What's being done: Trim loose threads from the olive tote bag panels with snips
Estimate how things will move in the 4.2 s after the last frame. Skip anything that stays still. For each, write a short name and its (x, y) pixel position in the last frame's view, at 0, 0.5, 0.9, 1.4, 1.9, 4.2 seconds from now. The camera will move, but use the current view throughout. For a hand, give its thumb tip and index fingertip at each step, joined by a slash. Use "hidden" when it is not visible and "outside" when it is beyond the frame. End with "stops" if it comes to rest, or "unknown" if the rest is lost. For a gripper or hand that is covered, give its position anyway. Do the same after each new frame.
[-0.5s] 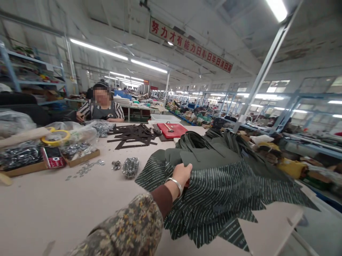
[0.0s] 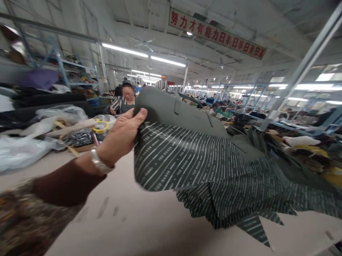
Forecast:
pink snips bunched with black cloth: hidden outside (109, 249) (103, 252) hidden hidden
olive tote panel with striped lining: (190, 146) outside outside outside outside (25, 216)
left hand: (146, 112)/(151, 110) outside outside outside outside unknown

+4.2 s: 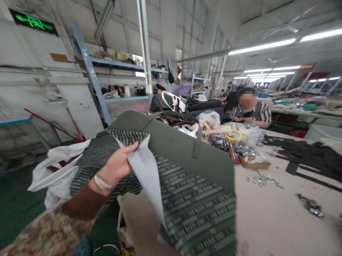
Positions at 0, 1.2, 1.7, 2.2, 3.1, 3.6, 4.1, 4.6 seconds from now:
olive tote panel with striped lining: (176, 174) hidden hidden (138, 145) stops

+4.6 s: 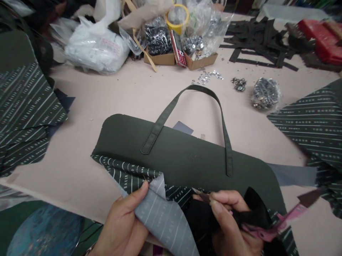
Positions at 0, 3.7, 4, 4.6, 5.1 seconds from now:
pink snips bunched with black cloth: (248, 219) hidden outside (260, 193) (264, 191)
olive tote panel with striped lining: (184, 183) hidden outside stops
olive tote panel with striped lining: hidden hidden (195, 183) (201, 182) (193, 166)

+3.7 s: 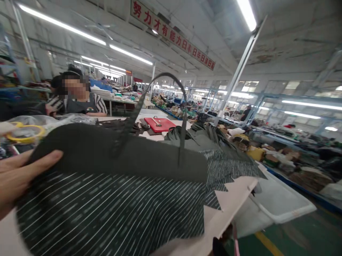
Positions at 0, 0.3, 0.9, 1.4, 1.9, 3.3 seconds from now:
pink snips bunched with black cloth: hidden outside outside (88, 255) outside outside

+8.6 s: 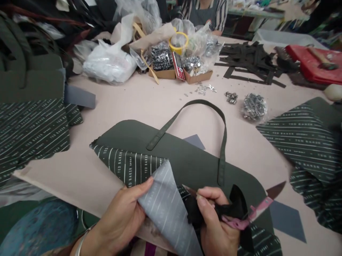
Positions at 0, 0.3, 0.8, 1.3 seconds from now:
pink snips bunched with black cloth: (231, 212) (224, 215) (219, 215) (212, 215)
olive tote panel with striped lining: (179, 185) (172, 186) (170, 186) (169, 186)
left hand: (157, 182)/(161, 177) (151, 186)/(155, 182) (150, 189)/(152, 182) (151, 190)/(149, 183)
right hand: (200, 197)/(199, 198) (194, 198)/(192, 201) (190, 197)/(188, 200) (184, 193)/(179, 199)

